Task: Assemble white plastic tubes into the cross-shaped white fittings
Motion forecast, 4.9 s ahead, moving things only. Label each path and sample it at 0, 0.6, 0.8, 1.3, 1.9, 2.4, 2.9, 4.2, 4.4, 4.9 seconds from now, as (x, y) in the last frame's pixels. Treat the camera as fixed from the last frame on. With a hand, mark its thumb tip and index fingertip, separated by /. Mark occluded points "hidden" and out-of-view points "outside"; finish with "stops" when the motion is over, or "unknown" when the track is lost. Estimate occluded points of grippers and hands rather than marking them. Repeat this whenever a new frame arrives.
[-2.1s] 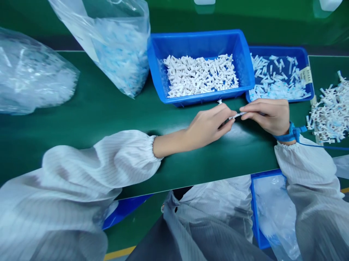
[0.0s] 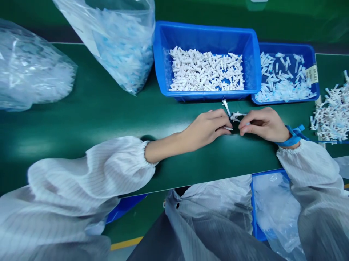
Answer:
white cross-shaped fitting: (227, 128) (229, 122) (229, 123) (232, 121) (231, 121) (232, 125) (229, 121) (236, 120) hidden hidden
small white plastic tube: hidden (236, 121) (237, 123) (241, 122) (241, 123) (242, 127) (239, 122) (242, 123) hidden hidden
left hand: (231, 131)/(230, 130) (235, 127)/(232, 121) (237, 129)/(234, 125) (240, 123)/(236, 124) (242, 127)/(237, 126) (242, 130)/(236, 129) (242, 123)/(233, 125) (236, 122)/(240, 112) (252, 132)/(250, 116) (263, 126)/(252, 125)
right hand: (239, 131)/(241, 130) (236, 125)/(235, 123) (237, 122)/(236, 124) (239, 121)/(237, 121) (240, 120)/(238, 122) (239, 125)/(238, 129) (236, 121)/(235, 123) (281, 107)/(259, 102) (284, 110)/(266, 114) (277, 125)/(266, 114)

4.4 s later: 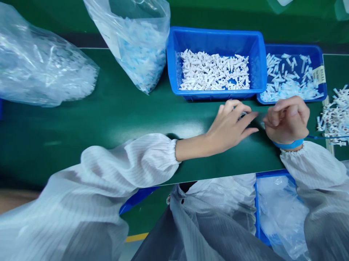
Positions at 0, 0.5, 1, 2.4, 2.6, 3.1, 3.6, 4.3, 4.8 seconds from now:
small white plastic tube: hidden hidden hidden hidden hidden hidden hidden (243, 121) (250, 112)
left hand: (257, 131)/(255, 115) (267, 124)/(256, 125) (270, 117)/(250, 119) (231, 79)/(235, 78) (231, 77)/(233, 80) (233, 63)/(239, 65) (245, 124)/(243, 123) (245, 122)/(244, 125) (245, 115)/(247, 117)
right hand: (289, 109)/(271, 113) (282, 122)/(271, 112) (266, 113)/(255, 112) (247, 118)/(244, 116) (247, 118)/(243, 116) (247, 115)/(243, 115) (250, 116)/(246, 114) (245, 123)/(242, 126) (250, 115)/(247, 113)

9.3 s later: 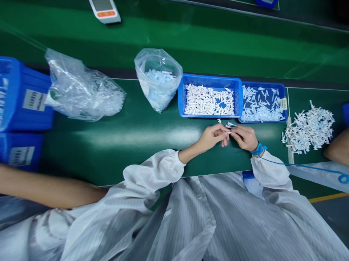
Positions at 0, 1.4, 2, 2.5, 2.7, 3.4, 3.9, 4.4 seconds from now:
left hand: (231, 134)/(228, 134) (229, 130)/(225, 130) (229, 131)/(222, 131) (226, 133)/(226, 130) (224, 134)/(229, 127) (227, 105)/(232, 98) (228, 101)/(229, 99) (220, 133)/(217, 130)
right hand: (231, 134)/(228, 135) (228, 135)/(224, 134) (228, 132)/(223, 134) (231, 132)/(226, 125) (232, 135)/(229, 129) (252, 112)/(248, 106) (254, 108)/(255, 107) (259, 112)/(257, 112)

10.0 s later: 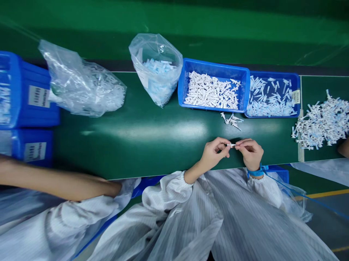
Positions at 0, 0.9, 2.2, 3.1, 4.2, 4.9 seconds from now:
white cross-shaped fitting: (230, 146) (231, 146) (233, 146) (230, 142) (231, 132) (226, 128)
small white plastic tube: (234, 145) (236, 145) (237, 145) (233, 143) (238, 132) (231, 133)
left hand: (231, 147)/(230, 146) (232, 148)/(230, 147) (234, 149)/(231, 148) (233, 144)/(227, 144) (231, 134)/(232, 135) (234, 100)/(234, 97)
right hand: (235, 145)/(238, 147) (235, 143)/(239, 147) (236, 144)/(235, 146) (236, 141)/(230, 142) (240, 135)/(238, 129) (241, 134)/(240, 132)

